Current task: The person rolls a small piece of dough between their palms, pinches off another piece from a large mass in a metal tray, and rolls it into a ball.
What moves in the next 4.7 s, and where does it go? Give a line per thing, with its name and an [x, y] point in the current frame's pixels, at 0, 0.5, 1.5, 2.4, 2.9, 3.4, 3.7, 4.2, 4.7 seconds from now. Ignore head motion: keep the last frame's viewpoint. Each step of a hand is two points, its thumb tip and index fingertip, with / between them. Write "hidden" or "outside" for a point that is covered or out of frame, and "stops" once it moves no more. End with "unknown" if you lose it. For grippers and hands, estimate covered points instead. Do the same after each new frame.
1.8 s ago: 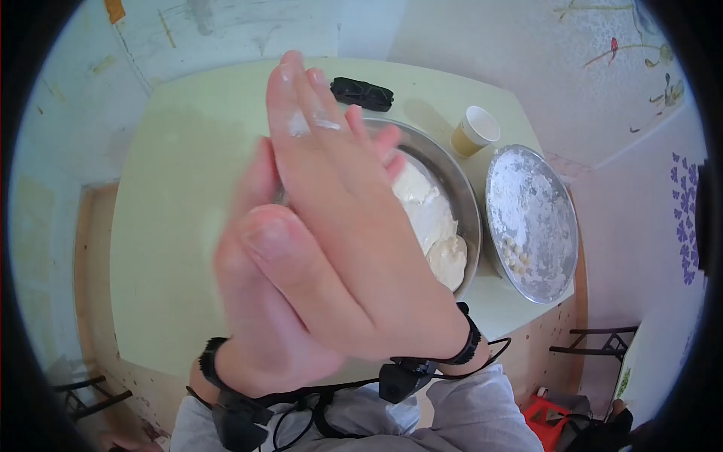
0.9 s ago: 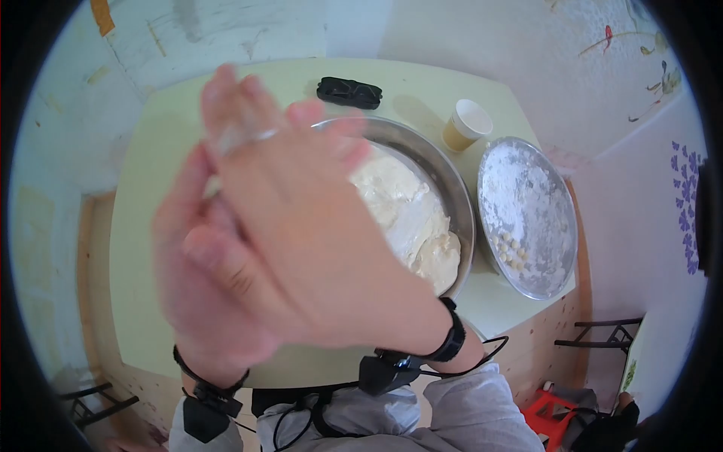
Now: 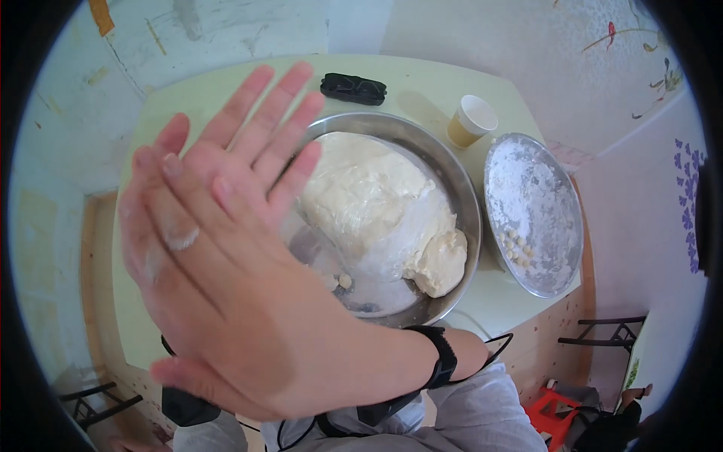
left hand: [179, 107]/[279, 71] [278, 168]/[350, 151] [161, 121]/[258, 67] [200, 117]/[299, 77] [212, 111]/[327, 98] [277, 130]/[363, 123] [208, 131]/[311, 98] [255, 111]/[323, 100] [154, 124]/[247, 76]
right hand: [164, 357]/[151, 203] [230, 203]/[277, 93] [173, 345]/[151, 160] [165, 359]/[150, 175] [203, 233]/[239, 90] [174, 313]/[183, 126] [206, 227]/[250, 71] [163, 341]/[161, 137] [176, 316]/[166, 167]

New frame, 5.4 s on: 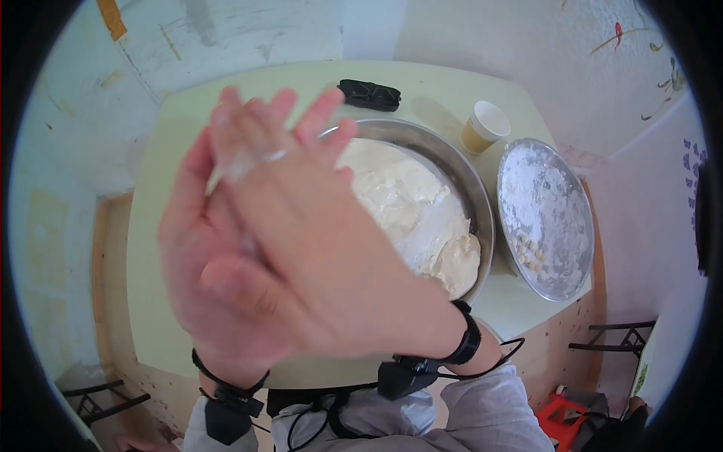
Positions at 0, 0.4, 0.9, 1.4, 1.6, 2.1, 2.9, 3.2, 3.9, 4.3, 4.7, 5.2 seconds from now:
left hand: [171, 159]/[282, 84] [347, 143]/[410, 139] [199, 118]/[298, 76] [251, 144]/[348, 127] [187, 119]/[292, 75] [282, 167]/[370, 139] [283, 172]/[358, 159] [184, 131]/[279, 82] [199, 123]/[309, 77] [343, 168]/[435, 166] [219, 126]/[336, 100] [247, 158]/[355, 143]
right hand: [215, 271]/[230, 121] [212, 296]/[253, 104] [191, 373]/[166, 185] [235, 251]/[268, 89] [195, 365]/[168, 188] [246, 228]/[286, 91] [262, 223]/[288, 86] [202, 329]/[188, 150] [191, 346]/[175, 188] [223, 272]/[247, 137] [197, 308]/[205, 187] [245, 236]/[271, 125]

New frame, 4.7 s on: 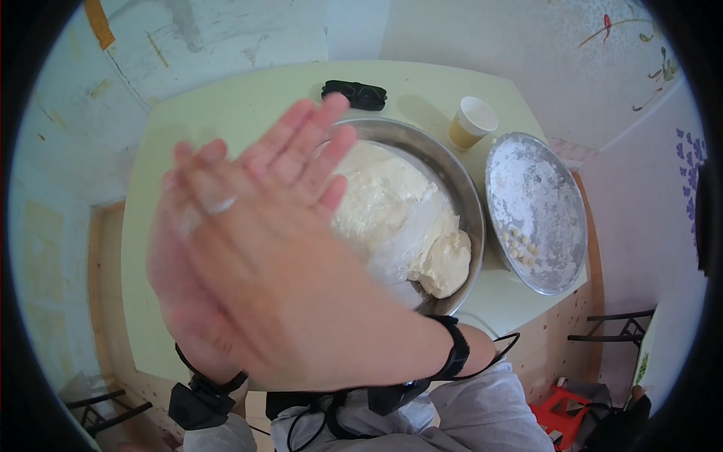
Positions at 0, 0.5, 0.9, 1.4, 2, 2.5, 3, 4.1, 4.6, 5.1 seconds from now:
left hand: [198, 133]/[313, 102] [222, 164]/[333, 144] [156, 130]/[259, 78] [206, 174]/[317, 134] [300, 155]/[397, 146] [174, 136]/[272, 84] [194, 158]/[309, 113] [191, 133]/[281, 92] [204, 146]/[294, 110] [314, 148]/[404, 152]
right hand: [182, 312]/[185, 194] [224, 240]/[247, 129] [176, 365]/[157, 231] [226, 244]/[240, 101] [194, 302]/[220, 123] [179, 355]/[158, 200] [210, 259]/[240, 113] [183, 336]/[176, 187] [216, 235]/[250, 110] [198, 296]/[230, 110]

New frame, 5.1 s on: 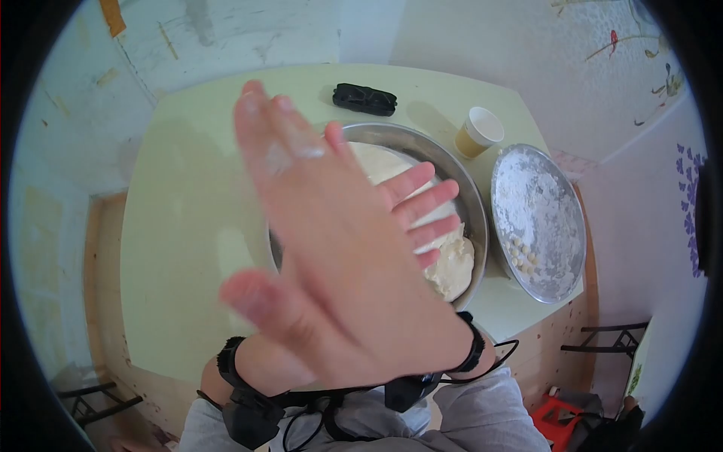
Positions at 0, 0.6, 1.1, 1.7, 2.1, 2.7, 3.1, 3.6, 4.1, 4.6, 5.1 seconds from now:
small round dough ball: hidden hidden hidden hidden hidden hidden hidden hidden [320, 270] [320, 269] [397, 237]
left hand: [344, 151]/[422, 160] [244, 128]/[345, 100] [283, 174]/[356, 157] [323, 161]/[419, 169] [218, 123]/[311, 85] [229, 136]/[332, 97] [356, 161]/[422, 155] [256, 143]/[346, 114] [253, 167]/[338, 118] [292, 156]/[355, 135] [353, 171]/[387, 136]
right hand: [224, 296]/[268, 105] [198, 383]/[174, 202] [242, 234]/[265, 131] [240, 260]/[281, 117] [198, 344]/[190, 192] [234, 260]/[262, 128] [217, 339]/[215, 141] [234, 372]/[189, 151] unknown

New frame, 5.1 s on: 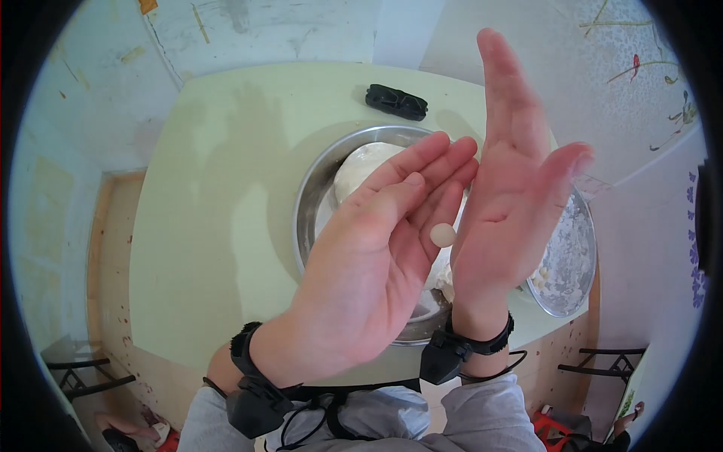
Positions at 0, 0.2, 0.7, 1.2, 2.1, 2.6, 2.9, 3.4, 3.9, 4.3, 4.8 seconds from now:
small round dough ball: [443, 235] [428, 241] [414, 213] [406, 195] [414, 190] [413, 195] [554, 207] hidden hidden hidden hidden
left hand: [412, 168]/[438, 138] [423, 179]/[444, 148] [380, 160]/[438, 143] [381, 151]/[445, 147] [387, 151]/[454, 147] [378, 166]/[438, 158] [365, 157]/[408, 141] [343, 147]/[380, 133] [323, 137]/[362, 120] [301, 138]/[339, 112] [312, 131]/[344, 107]
right hand: [605, 166]/[484, 54] [588, 255]/[477, 35] [495, 140]/[469, 113] [440, 227]/[427, 176] [434, 217]/[423, 177] [435, 216]/[423, 178] [548, 224]/[557, 203] [560, 273]/[562, 268] [570, 266]/[574, 266] [563, 269]/[566, 270] [553, 271]/[556, 270]

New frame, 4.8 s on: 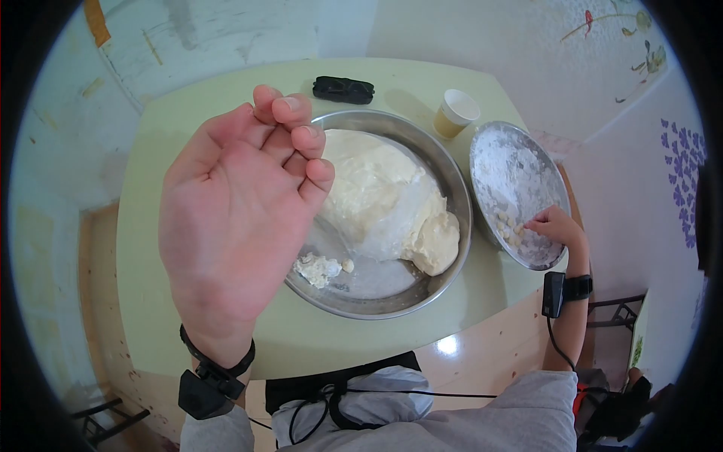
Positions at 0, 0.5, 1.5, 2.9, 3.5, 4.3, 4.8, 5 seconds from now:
small irregular dough piece: hidden hidden hidden [397, 370] [351, 385] [342, 376] [332, 374] [331, 370]
left hand: [244, 117]/[263, 92] [202, 112]/[215, 89] [112, 157]/[104, 138] [322, 366]/[336, 360] [344, 355]/[355, 355] [342, 344]/[349, 347] [333, 348]/[339, 349] [329, 345]/[337, 343]
right hand: [528, 227]/[532, 226] [532, 211]/[536, 214] [432, 271]/[437, 255] [399, 367]/[398, 359] [358, 390]/[350, 378] [425, 270]/[431, 252] [434, 255]/[437, 254] [431, 280]/[431, 276]

